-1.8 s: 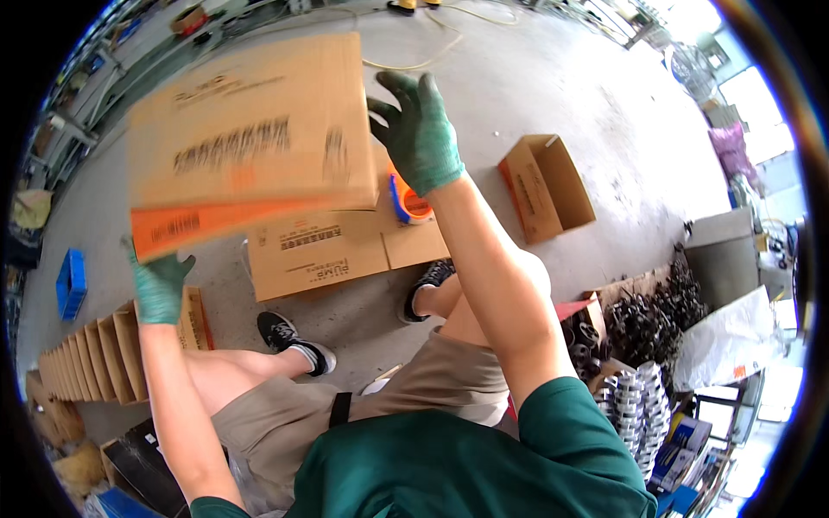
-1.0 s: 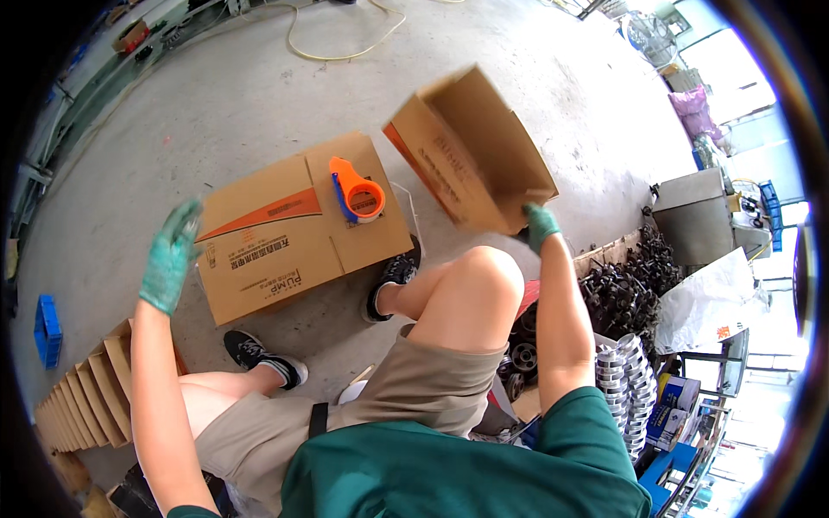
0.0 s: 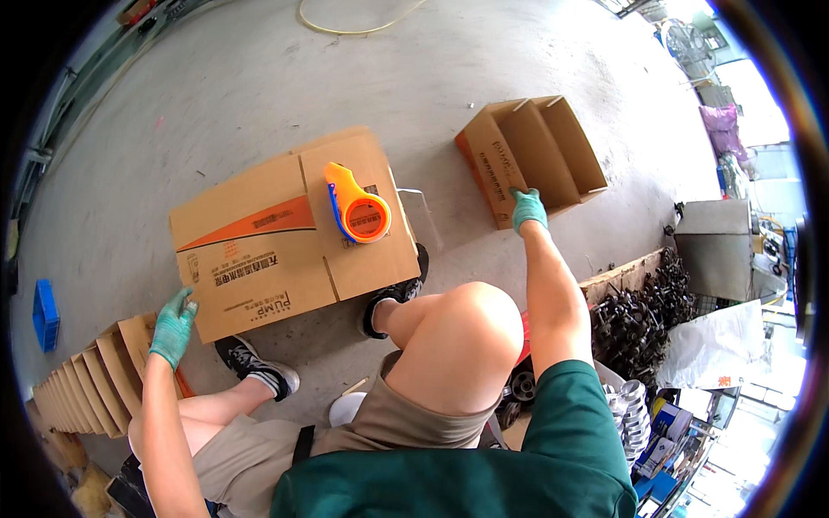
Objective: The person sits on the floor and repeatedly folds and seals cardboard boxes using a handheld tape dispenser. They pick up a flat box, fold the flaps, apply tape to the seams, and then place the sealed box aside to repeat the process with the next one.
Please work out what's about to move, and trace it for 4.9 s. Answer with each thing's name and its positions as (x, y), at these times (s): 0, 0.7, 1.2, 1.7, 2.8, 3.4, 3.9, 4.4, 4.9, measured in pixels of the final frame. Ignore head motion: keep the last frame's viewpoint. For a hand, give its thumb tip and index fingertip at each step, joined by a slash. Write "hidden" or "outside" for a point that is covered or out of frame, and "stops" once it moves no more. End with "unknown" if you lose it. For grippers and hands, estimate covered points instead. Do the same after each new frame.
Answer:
open cardboard box: (570, 148) (564, 166) stops
printed cardboard box: (516, 162) (473, 207) stops
printed cardboard box: (291, 233) (286, 235) (256, 231) (184, 243) (195, 245) (214, 256) (223, 249) (228, 245) (223, 260)
orange and blue tape dispenser: (358, 207) (350, 196) (363, 177) (340, 267) (340, 267) (340, 267) (340, 267) (387, 176) (163, 256)
left hand: (193, 306)/(191, 289) (192, 292)/(190, 278) (165, 283)/(166, 273) (129, 324)/(120, 304) (132, 334)/(124, 286) (144, 283)/(111, 256) (134, 280)/(130, 261) (132, 266)/(136, 249) (139, 277)/(132, 260)
right hand: (514, 198)/(523, 189) (354, 249)/(334, 218) (351, 210)/(346, 198) (254, 175)/(239, 152) (263, 200)/(237, 190) (281, 199)/(257, 172) (297, 174)/(288, 145) (360, 202)/(364, 197) (187, 196)/(198, 172)

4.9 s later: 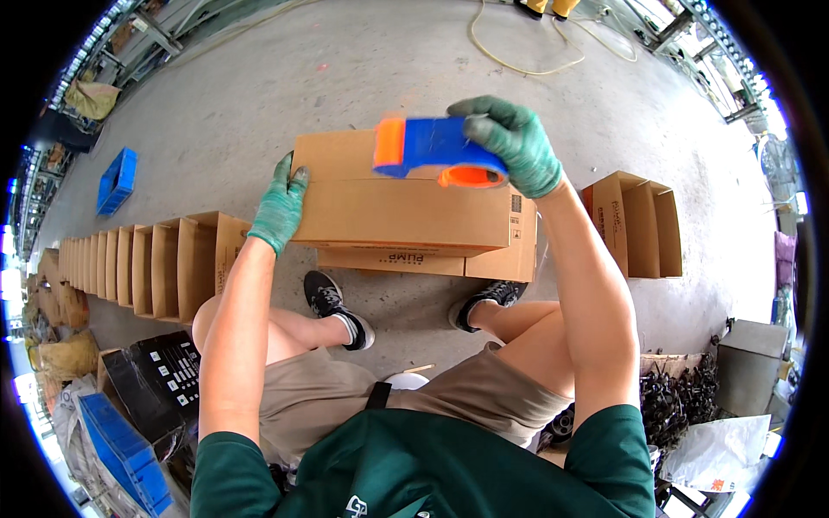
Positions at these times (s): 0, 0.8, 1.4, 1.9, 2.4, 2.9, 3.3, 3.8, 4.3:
printed cardboard box: (395, 197) (379, 196) (379, 196) (386, 202) (403, 189) (411, 191) (407, 191) (389, 194) (398, 197)
orange and blue tape dispenser: (438, 150) (450, 167) (411, 171) (411, 169) (607, 194) (543, 191) (515, 181) (511, 199) (511, 199)
left hand: (305, 170)/(297, 154) (390, 155)/(416, 172) (263, 177)/(273, 179) (318, 168)/(325, 145) (313, 173)/(311, 149) (322, 174)/(313, 146) (322, 173)/(312, 144) (322, 174)/(311, 148) (309, 167)/(302, 155)
right hand: (466, 126)/(454, 116) (475, 160)/(482, 165) (430, 172)/(448, 166) (431, 170)/(447, 165) (621, 197)/(625, 193) (527, 184)/(516, 175) (507, 199)/(503, 187) (477, 122)/(472, 113) (462, 151)/(478, 122)

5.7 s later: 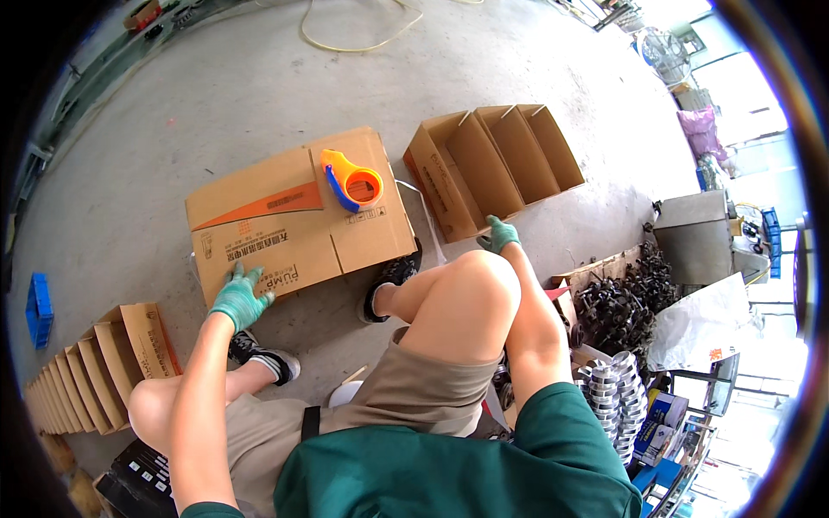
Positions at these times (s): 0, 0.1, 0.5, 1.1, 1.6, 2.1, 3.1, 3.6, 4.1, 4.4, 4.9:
open cardboard box: (554, 148) (554, 148) (560, 139) (573, 138) stops
printed cardboard box: (518, 153) (518, 153) (529, 145) (540, 140) stops
printed cardboard box: (464, 175) (467, 174) (476, 162) (501, 143) (479, 156) stops
printed cardboard box: (298, 216) (298, 216) (298, 216) (298, 216) (291, 222) (257, 222) (195, 219) (212, 215) (231, 213) (239, 223) (243, 221)
orange and blue tape dispenser: (351, 183) (351, 183) (351, 183) (351, 183) (345, 174) (345, 153) (322, 235) stops
left hand: (269, 295)/(256, 267) (276, 303)/(262, 271) (273, 310)/(258, 273) (268, 309)/(258, 278) (208, 269)/(203, 257) (169, 262)/(166, 253) (138, 292)/(126, 273) (149, 289)/(147, 265) (168, 257)/(138, 236) (171, 251)/(135, 229) (154, 242)/(141, 221)
right hand: (488, 213)/(492, 220) (491, 214)/(519, 197) (479, 210)/(466, 191) (470, 158)/(465, 148) (372, 208)/(356, 200) (348, 182)/(343, 175) (284, 151)/(259, 138) (282, 191)/(257, 182) (300, 95)/(307, 91) (307, 165)/(286, 153) (302, 176)/(281, 161)

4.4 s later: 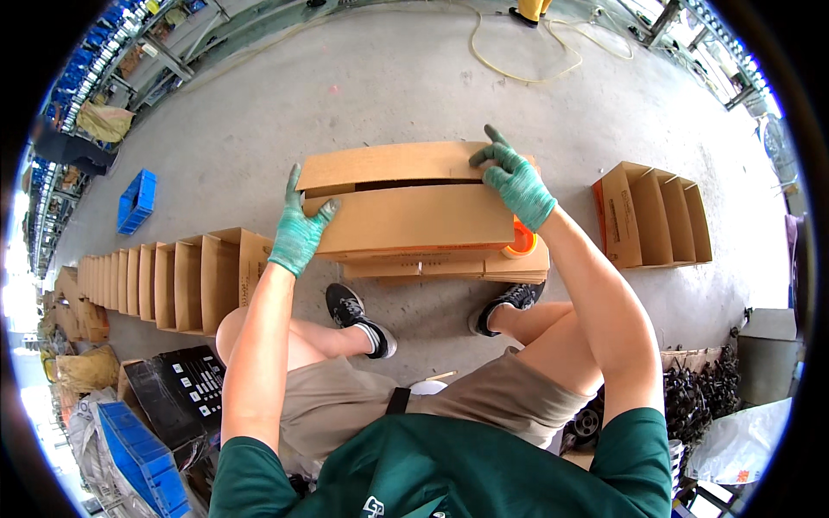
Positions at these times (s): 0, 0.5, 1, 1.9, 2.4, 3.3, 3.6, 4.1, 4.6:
orange and blue tape dispenser: (521, 238) (521, 238) (521, 238) (441, 169) (455, 177) (425, 177) (418, 179) (522, 172) (549, 186)
left hand: (333, 200)/(300, 167) (317, 186)/(306, 163) (318, 188)/(304, 164) (324, 187)/(307, 162) (373, 180)/(398, 197) (289, 193)/(301, 198) (308, 202)/(312, 203) (323, 187)/(328, 166) (328, 190)/(323, 165)
right hand: (488, 174)/(471, 158) (479, 182)/(466, 163) (513, 156)/(508, 144) (458, 144)/(449, 139) (479, 164)/(484, 170) (437, 179)/(452, 170) (426, 176)/(438, 164) (533, 168)/(542, 164) (554, 186)/(548, 167)

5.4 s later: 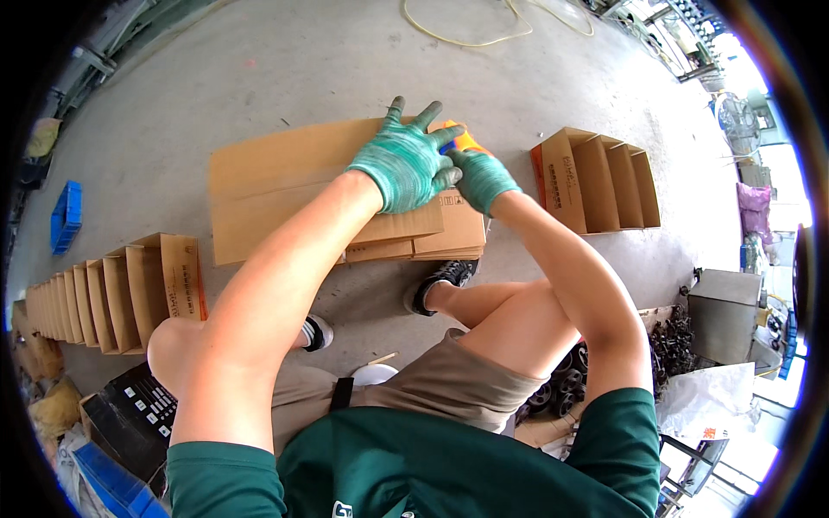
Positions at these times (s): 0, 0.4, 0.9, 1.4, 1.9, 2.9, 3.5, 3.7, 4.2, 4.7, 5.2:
printed cardboard box: (624, 185) (624, 185) (624, 185) (624, 185) (624, 185) (634, 170) (640, 178) stops
printed cardboard box: (576, 181) (576, 181) (576, 181) (576, 181) (576, 181) (616, 172) stops
printed cardboard box: (317, 181) (313, 189) (306, 103) (449, 80) (535, 190) (569, 173) (561, 156) stops
orange and blue tape dispenser: (459, 140) (445, 176) (446, 184) (446, 184) (446, 184) (446, 184) (452, 169) (445, 165) (502, 88) (464, 108) (392, 150)
left hand: (455, 174)/(449, 154) (250, 182)/(205, 158) (114, 199)/(153, 173) (256, 82)/(301, 68) (325, 253)/(319, 223) (322, 274)/(315, 236) (350, 202)/(335, 195) (342, 207)/(332, 208) (350, 205)/(337, 202) (341, 205)/(337, 204) (342, 199)/(341, 202)
right hand: (445, 174)/(442, 157) (447, 165)/(434, 159) (483, 133)/(440, 118) (536, 196)/(549, 153) (557, 227)/(549, 234) (570, 194)/(580, 175) (434, 200)/(429, 180) (436, 195)/(427, 182) (521, 92)/(512, 71) (468, 142)/(461, 106) (405, 170)/(392, 132)

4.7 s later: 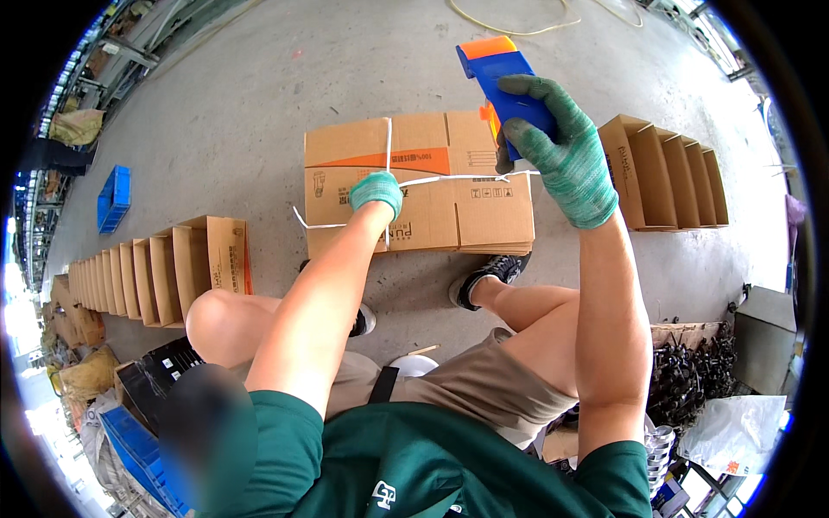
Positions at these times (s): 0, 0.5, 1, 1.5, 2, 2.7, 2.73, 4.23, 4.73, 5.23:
flat printed cardboard box: (418, 183) (418, 183) (418, 183) (418, 183) (418, 183) (418, 183) (418, 183) (417, 182) (350, 129) (350, 145)
orange and blue tape dispenser: (508, 93) (432, 137) (389, 161) (384, 155) (433, 132) (467, 142) (472, 139) (485, 175) (522, 178) (509, 203)
white plastic strap: (392, 184) (393, 183) (399, 185) (394, 184) (399, 189) (403, 298) (419, 305) (398, 309) stops
left hand: (389, 192)/(386, 191) (391, 186)/(390, 189) (394, 190)/(400, 195) (388, 187)/(394, 197) (392, 200)/(395, 207) (413, 316)/(424, 280) (421, 316)/(431, 285) (311, 196)/(308, 188) (230, 158)/(230, 138) (232, 179)/(230, 159)
right hand: (512, 129)/(504, 91) (450, 158)/(437, 118) (414, 170)/(409, 160) (410, 162)/(401, 149) (453, 147)/(442, 127) (476, 150)/(473, 102) (478, 148)/(475, 100) (475, 211)/(464, 198) (487, 191)/(490, 187) (493, 113)/(482, 62)

